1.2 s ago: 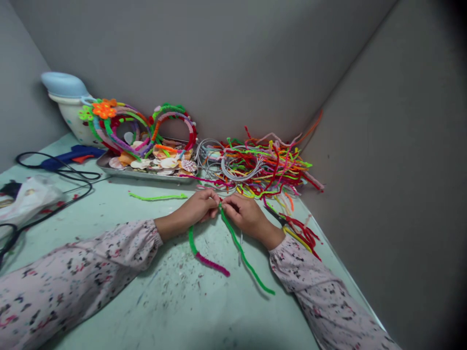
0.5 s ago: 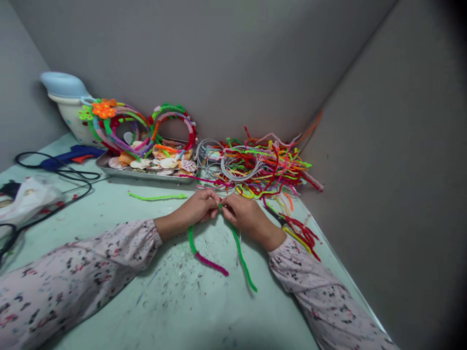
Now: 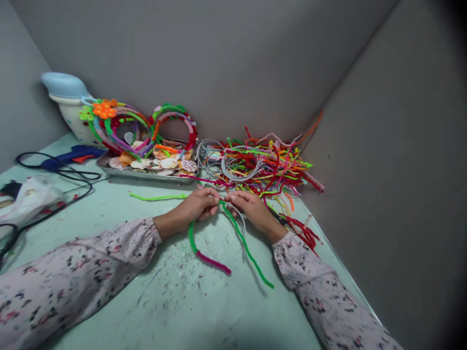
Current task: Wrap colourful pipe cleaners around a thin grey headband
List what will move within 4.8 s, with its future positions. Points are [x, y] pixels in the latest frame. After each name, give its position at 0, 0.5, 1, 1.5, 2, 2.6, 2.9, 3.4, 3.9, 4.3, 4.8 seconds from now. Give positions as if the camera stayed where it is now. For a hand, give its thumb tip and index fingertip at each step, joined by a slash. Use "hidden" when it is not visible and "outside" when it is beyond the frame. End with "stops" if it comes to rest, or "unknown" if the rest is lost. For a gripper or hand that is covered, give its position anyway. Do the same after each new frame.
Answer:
long green pipe cleaner: [244, 245] [254, 236] [251, 241] [260, 241] [270, 211] [257, 200] [257, 193] [251, 189] [250, 186] [253, 185] [255, 184]
right hand: [230, 198]/[225, 201] [227, 206]/[223, 201] [226, 206]/[222, 203] [229, 207]/[225, 205] [229, 205]/[226, 203] [230, 203]/[228, 198] [234, 197]/[228, 190] [242, 193]/[238, 196] [230, 196]/[226, 200] stops

